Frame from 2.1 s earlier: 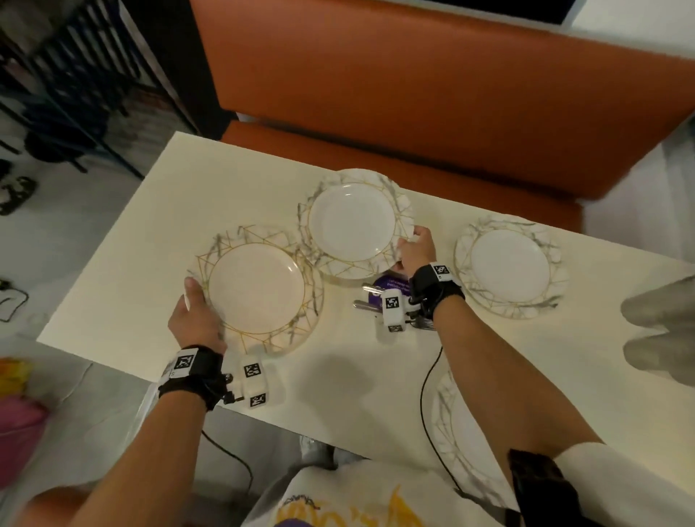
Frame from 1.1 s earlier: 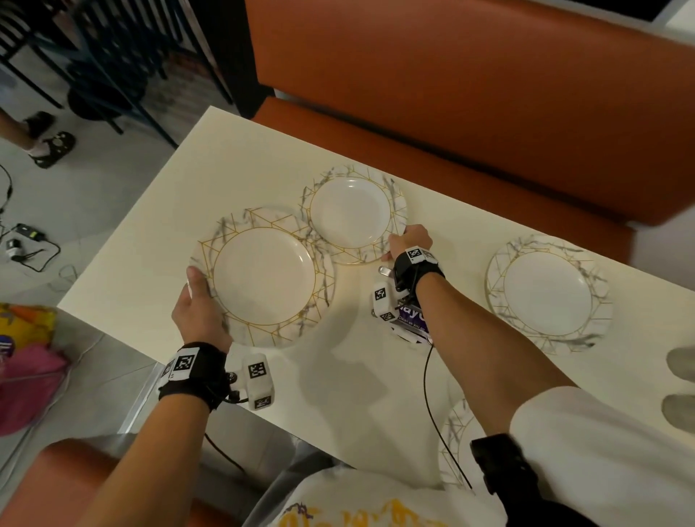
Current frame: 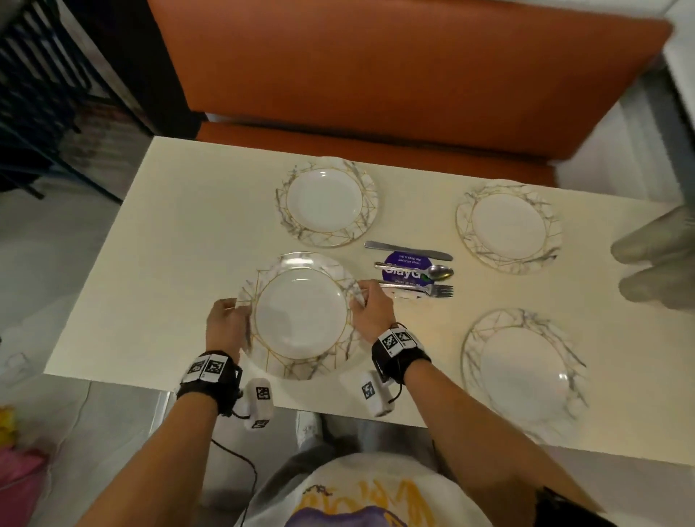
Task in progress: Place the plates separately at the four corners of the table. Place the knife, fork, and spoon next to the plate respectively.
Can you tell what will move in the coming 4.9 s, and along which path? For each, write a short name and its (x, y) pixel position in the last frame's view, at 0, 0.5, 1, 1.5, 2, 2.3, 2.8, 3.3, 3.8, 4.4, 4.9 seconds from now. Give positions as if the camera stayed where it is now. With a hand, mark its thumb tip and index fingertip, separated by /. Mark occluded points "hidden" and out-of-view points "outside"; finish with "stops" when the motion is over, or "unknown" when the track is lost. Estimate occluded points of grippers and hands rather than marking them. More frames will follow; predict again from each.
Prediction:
white marbled plate with gold lines: (301, 315) (303, 332) (300, 340) stops
silver table knife: (409, 251) (409, 251) (409, 251) (409, 251) (412, 250) (415, 251) (414, 254) (423, 218) (427, 206) (390, 229) (350, 286)
left hand: (248, 310)/(244, 307) (250, 324)/(248, 309) (242, 325)/(245, 311) (308, 284)/(318, 279) (394, 244)/(398, 242) (404, 248)/(408, 244) (401, 252)/(406, 249) (408, 227)/(410, 223) (422, 216)/(426, 215) (386, 265)/(387, 277) (345, 319)/(351, 324)
right hand: (357, 300)/(359, 286) (361, 340)/(363, 323) (357, 346)/(363, 330) (418, 298)/(412, 291) (433, 256)/(433, 242) (434, 254)/(431, 251) (435, 254)/(433, 249) (440, 211)/(437, 201) (423, 206)/(423, 213) (384, 241)/(387, 247) (370, 300)/(366, 306)

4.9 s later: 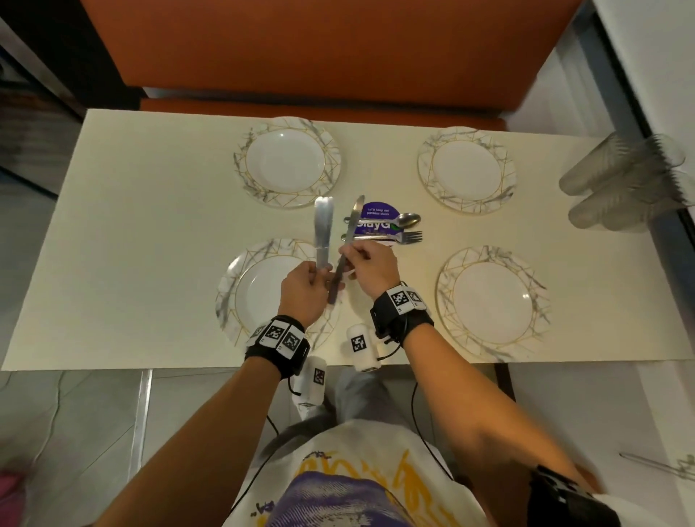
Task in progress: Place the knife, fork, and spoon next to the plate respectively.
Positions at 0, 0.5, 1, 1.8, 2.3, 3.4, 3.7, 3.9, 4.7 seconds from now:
silver table knife: (346, 248) (369, 296) (370, 301) (353, 310) stops
silver table knife: (323, 237) (312, 243) (312, 244) (312, 250) (351, 252) (516, 247) (510, 249) stops
left hand: (321, 269)/(328, 274) (306, 280)/(318, 279) (304, 277)/(316, 273) (304, 282)/(316, 279) (338, 284)/(348, 289) (502, 280)/(522, 274) (498, 281)/(514, 275) (498, 282)/(514, 276) (495, 281)/(508, 275)
right hand: (344, 248)/(340, 255) (372, 293)/(371, 292) (375, 305)/(372, 279) (355, 316)/(350, 286) (355, 266)/(353, 265) (574, 298)/(562, 294) (569, 300)/(567, 290) (571, 306)/(558, 283) (562, 306)/(553, 282)

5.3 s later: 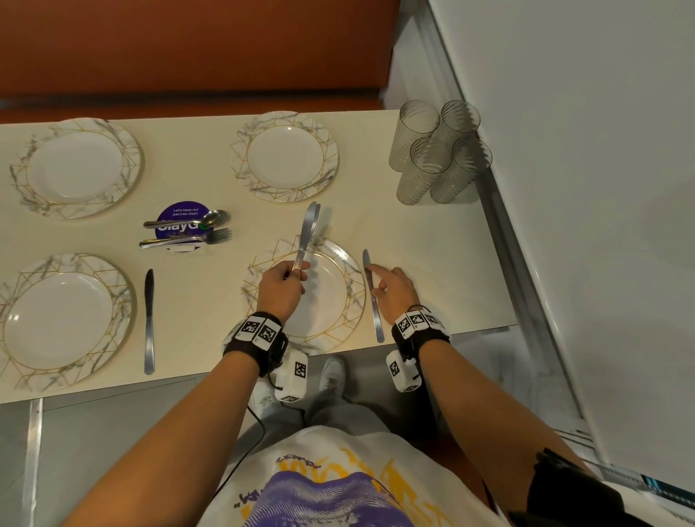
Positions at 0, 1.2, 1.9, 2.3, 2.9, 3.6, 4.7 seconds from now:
silver table knife: hidden hidden hidden (194, 183) (221, 164) stops
silver table knife: (306, 239) (141, 173) (135, 192) (183, 179) (262, 171) (262, 168) (256, 170)
left hand: (291, 275)/(307, 266) (123, 180)/(124, 173) (153, 190)/(162, 181) (185, 179)/(191, 165) (218, 156)/(217, 150) (218, 166)/(214, 145) (221, 167)/(216, 146)
right hand: (381, 289)/(370, 265) (216, 178)/(219, 167) (150, 205)/(169, 211) (198, 199)/(205, 191) (270, 191)/(274, 188) (270, 188)/(274, 185) (264, 188)/(268, 185)

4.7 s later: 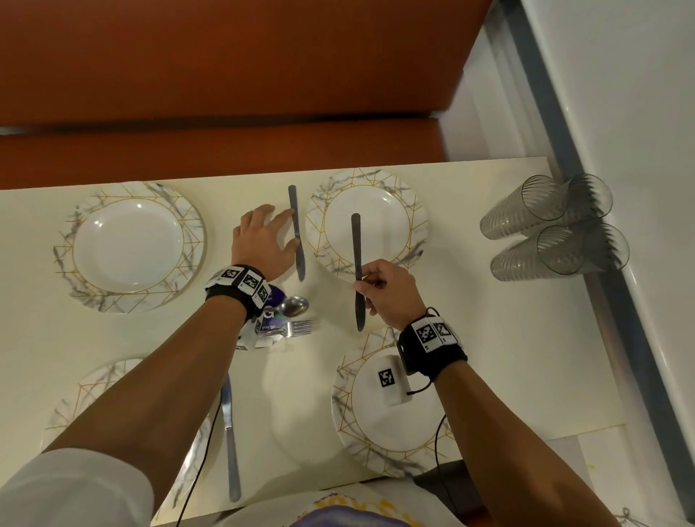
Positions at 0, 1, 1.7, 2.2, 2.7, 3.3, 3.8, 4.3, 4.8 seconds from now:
silver table knife: (358, 272) (136, 302) (45, 278) (61, 269) (59, 264) (48, 255) stops
silver spoon: (287, 309) (287, 309) (287, 309) (287, 309) (287, 309) (287, 309) (287, 309) (281, 308) (253, 273)
left hand: (297, 243)/(289, 215) (116, 307)/(115, 286) (18, 277)/(32, 270) (35, 263)/(41, 261) (42, 279)/(42, 252) (30, 268)/(34, 246) (153, 287)/(161, 275) (262, 308)/(268, 299) (243, 285)/(250, 279)
right hand: (358, 282)/(361, 277) (126, 327)/(130, 315) (130, 306)/(117, 302) (136, 292)/(121, 286) (140, 301)/(121, 297) (152, 299)/(136, 295) (240, 305)/(234, 301) (300, 304)/(306, 305) (267, 253)/(272, 251)

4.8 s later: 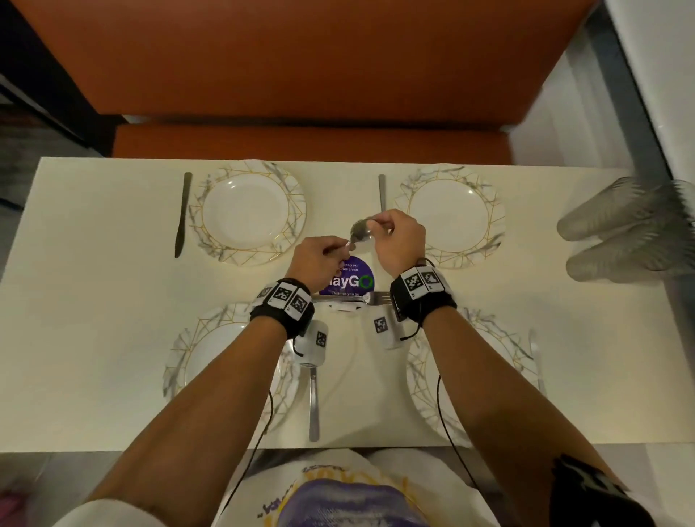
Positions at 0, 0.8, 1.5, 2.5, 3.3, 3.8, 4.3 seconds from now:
silver spoon: hidden hidden (318, 343) (329, 381) stops
silver spoon: hidden hidden hidden hidden hidden (527, 343) (566, 378)
silver spoon: (354, 239) (276, 329) (264, 344) (262, 350) (348, 354) (494, 341) (533, 344)
left hand: (345, 248)/(349, 246) (291, 319)/(294, 316) (278, 332)/(285, 333) (271, 343)/(279, 343) (353, 345)/(356, 343) (485, 337)/(483, 337) (504, 341)/(515, 341)
right hand: (372, 221)/(374, 221) (318, 301)/(318, 317) (325, 323)/(323, 332) (325, 371)/(336, 365) (357, 331)/(362, 332) (528, 332)/(530, 336) (569, 371)/(561, 370)

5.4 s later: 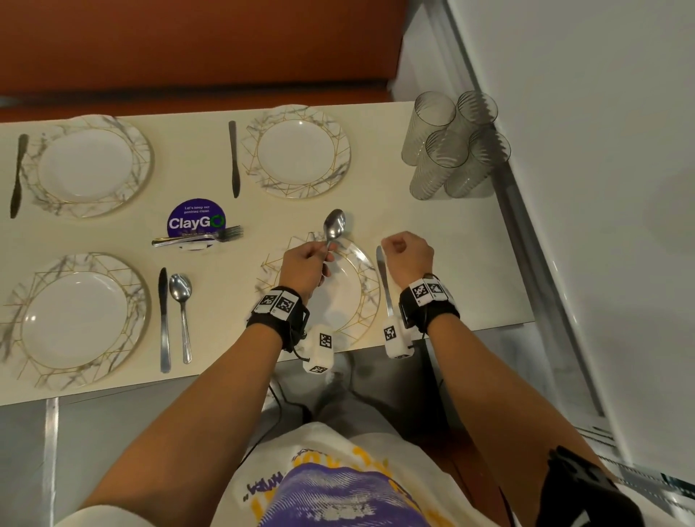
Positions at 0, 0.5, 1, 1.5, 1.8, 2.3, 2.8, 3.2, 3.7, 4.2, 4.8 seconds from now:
silver spoon: hidden hidden hidden hidden (188, 149) (216, 156) stops
silver spoon: (330, 239) (269, 239) (134, 206) (165, 182) (205, 156) (258, 149) (260, 150) (257, 151) (162, 147) (23, 157) outside
left hand: (323, 248)/(332, 252) (265, 247)/(272, 246) (113, 197)/(120, 202) (166, 192)/(172, 182) (191, 155)/(196, 151) (215, 158)/(214, 159) (220, 154)/(215, 159) (185, 140)/(195, 158) (160, 160)/(161, 159) (22, 178)/(27, 174) outside
right hand: (386, 241)/(386, 244) (271, 213)/(272, 219) (165, 222)/(175, 218) (194, 204)/(196, 202) (216, 177)/(222, 177) (264, 169)/(269, 172) (264, 169)/(269, 171) (263, 169)/(267, 171) (173, 169)/(179, 170) (44, 187)/(43, 186) (32, 191)/(24, 191)

